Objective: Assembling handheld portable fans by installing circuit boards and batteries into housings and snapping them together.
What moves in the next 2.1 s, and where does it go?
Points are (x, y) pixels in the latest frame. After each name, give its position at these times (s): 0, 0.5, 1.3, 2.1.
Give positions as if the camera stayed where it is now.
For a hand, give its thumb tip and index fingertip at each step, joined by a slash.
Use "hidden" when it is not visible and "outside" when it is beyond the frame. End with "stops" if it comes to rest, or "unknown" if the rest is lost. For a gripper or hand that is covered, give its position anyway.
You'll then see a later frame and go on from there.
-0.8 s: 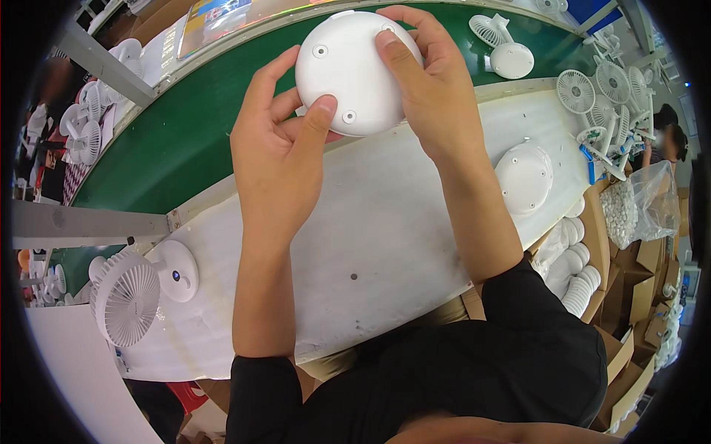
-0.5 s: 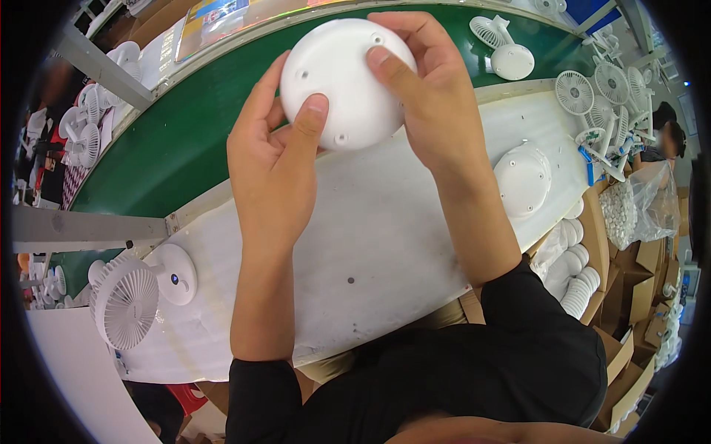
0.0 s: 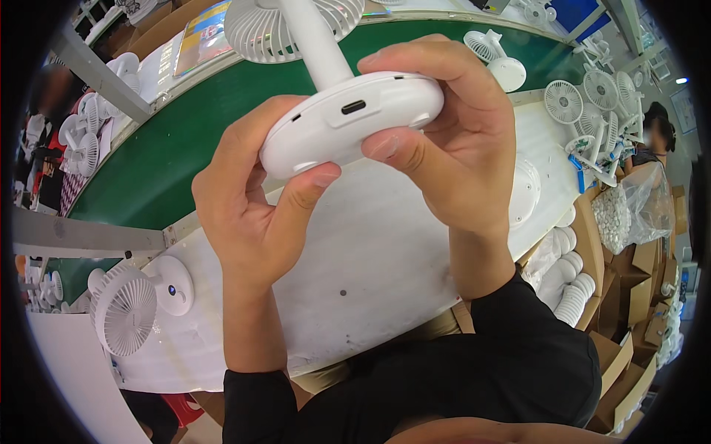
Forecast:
white portable fan with round base: (347, 113) (371, 154) (267, 190) (265, 201)
left hand: (333, 169)/(295, 106) (355, 175)/(342, 128) (132, 180)/(229, 149) (99, 232)/(217, 191)
right hand: (354, 153)/(366, 63) (373, 189)/(398, 122) (285, 205)/(250, 146) (257, 234)/(223, 158)

